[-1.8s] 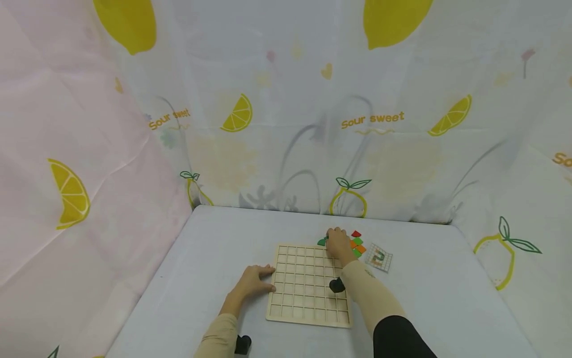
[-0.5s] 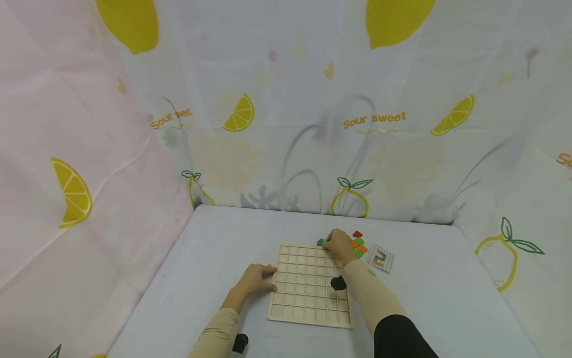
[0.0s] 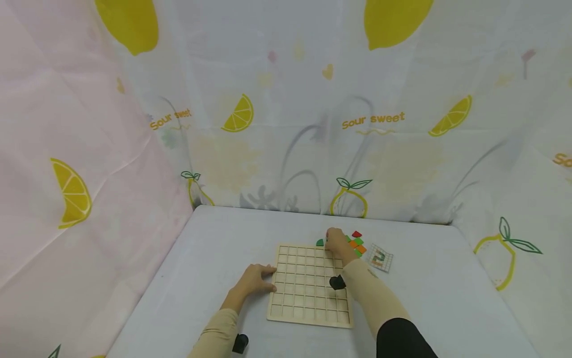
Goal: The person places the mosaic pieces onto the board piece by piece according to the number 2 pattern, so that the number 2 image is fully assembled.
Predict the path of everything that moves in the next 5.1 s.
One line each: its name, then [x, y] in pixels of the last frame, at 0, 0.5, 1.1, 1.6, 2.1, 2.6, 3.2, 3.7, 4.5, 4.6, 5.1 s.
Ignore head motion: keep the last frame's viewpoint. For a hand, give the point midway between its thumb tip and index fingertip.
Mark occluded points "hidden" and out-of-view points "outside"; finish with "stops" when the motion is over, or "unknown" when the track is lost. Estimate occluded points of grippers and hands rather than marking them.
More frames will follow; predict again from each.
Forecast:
dark green quarter-circle tile: [328, 240] [331, 240] [336, 236] [331, 254] [323, 259] stops
right hand: [322, 240] [325, 241] [330, 236] [326, 253] [317, 260] [314, 261] [312, 260] [311, 259] [326, 267] [328, 269] [340, 265]

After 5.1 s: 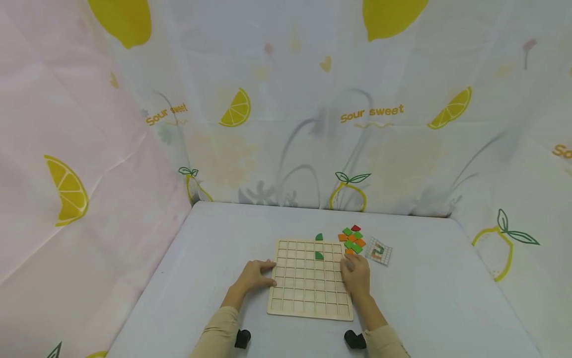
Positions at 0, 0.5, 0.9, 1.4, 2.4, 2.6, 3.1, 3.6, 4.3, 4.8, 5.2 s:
light green square tile: [358, 235] [358, 235] [358, 235] [358, 235] [357, 236] [358, 237] [329, 244] [311, 253] stops
right hand: [339, 259] [354, 246] [356, 243] [357, 243] [351, 238] [350, 237] [323, 245] [306, 254] [303, 257] [305, 256] [308, 255]

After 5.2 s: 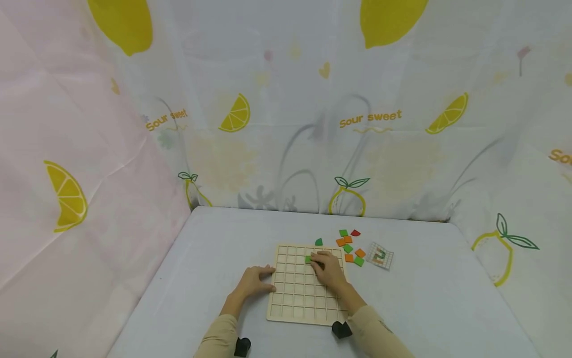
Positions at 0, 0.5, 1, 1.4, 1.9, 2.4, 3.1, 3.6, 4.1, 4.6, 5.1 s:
orange square tile: [360, 253] [360, 253] [360, 253] [360, 253] [360, 253] [361, 253] [362, 253] [337, 247] [301, 259] stops
right hand: [307, 260] [314, 265] [311, 266] [311, 260] [311, 261] [352, 244] [358, 253] [332, 250] [296, 260] [291, 259] [290, 259]

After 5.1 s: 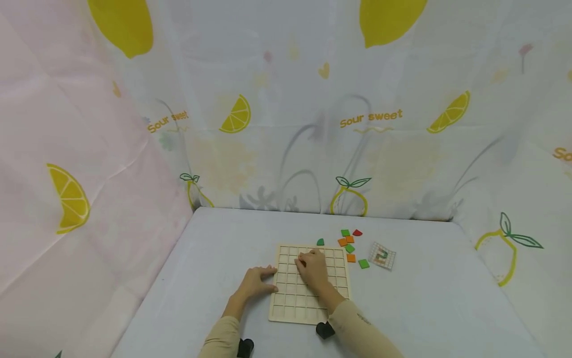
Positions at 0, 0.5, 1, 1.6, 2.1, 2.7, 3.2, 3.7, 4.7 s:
light green square tile: [364, 264] [364, 264] [366, 264] [353, 266] [316, 266] [318, 269] stops
right hand: [291, 260] [325, 251] [357, 260] [349, 267] [311, 268] [311, 269] [309, 272] [312, 272] [346, 255]

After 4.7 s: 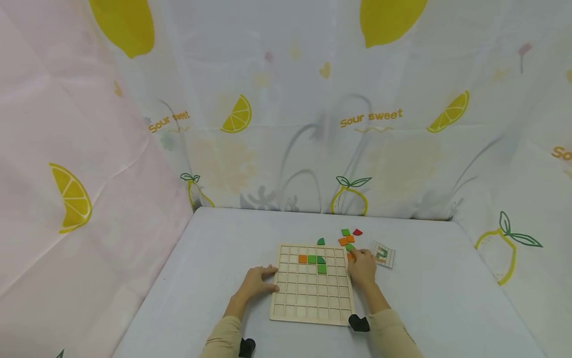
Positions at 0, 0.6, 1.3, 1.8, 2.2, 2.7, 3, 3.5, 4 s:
right hand: [347, 255] [345, 252] [342, 240] unknown

